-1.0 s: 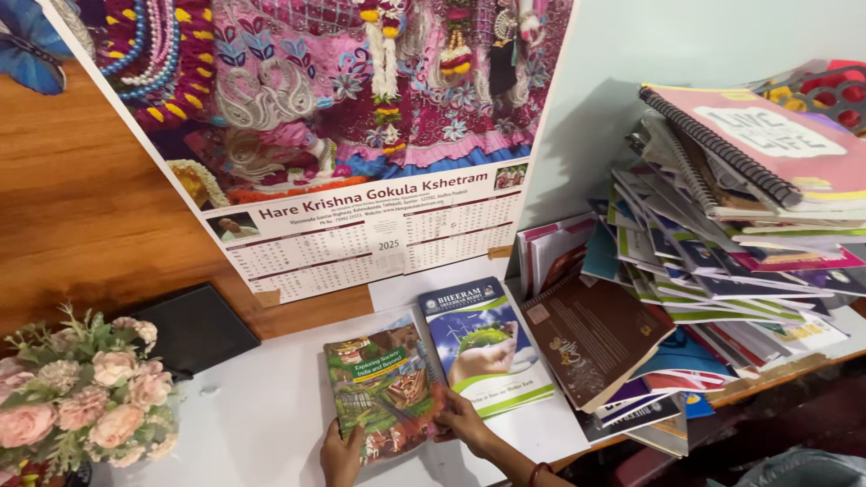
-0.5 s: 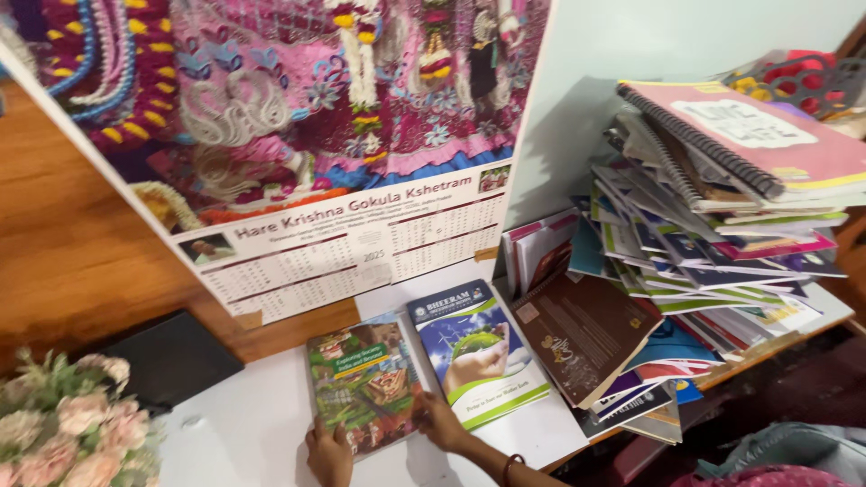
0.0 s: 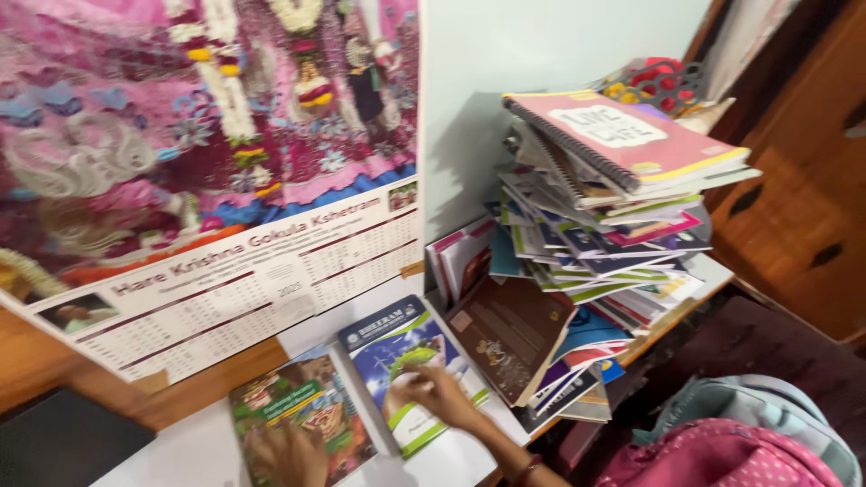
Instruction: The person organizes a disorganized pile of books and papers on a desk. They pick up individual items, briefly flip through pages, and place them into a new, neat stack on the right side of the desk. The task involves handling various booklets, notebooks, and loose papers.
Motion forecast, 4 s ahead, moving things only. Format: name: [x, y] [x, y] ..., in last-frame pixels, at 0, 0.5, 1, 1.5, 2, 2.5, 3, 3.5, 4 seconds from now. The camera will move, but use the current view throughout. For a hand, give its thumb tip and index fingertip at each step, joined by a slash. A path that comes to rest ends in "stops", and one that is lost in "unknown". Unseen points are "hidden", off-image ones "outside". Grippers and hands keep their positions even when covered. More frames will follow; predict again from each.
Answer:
pink "Live Life" spiral notebook: [620, 134] [620, 134] [614, 131] [641, 145] [663, 178] [554, 236] [495, 302] [488, 324] [482, 327]
ePrompt book with robot cover: hidden hidden hidden hidden hidden [623, 156] [524, 271] [513, 305] [507, 319]
left hand: [319, 426]/[282, 412] [589, 208]/[561, 188] [627, 162]/[615, 154] [632, 176]/[621, 158] [605, 181]/[611, 186] [505, 253]/[502, 238] [479, 297]/[485, 297] [512, 307]/[490, 294] [509, 342]/[489, 326]
right hand: [412, 394]/[406, 369] [770, 164]/[775, 160] [713, 149]/[734, 134] [744, 173]/[775, 145] [782, 231]/[828, 215] [659, 339]/[686, 296] [561, 356]/[574, 322] [530, 357]/[536, 325] [533, 342]/[525, 329]

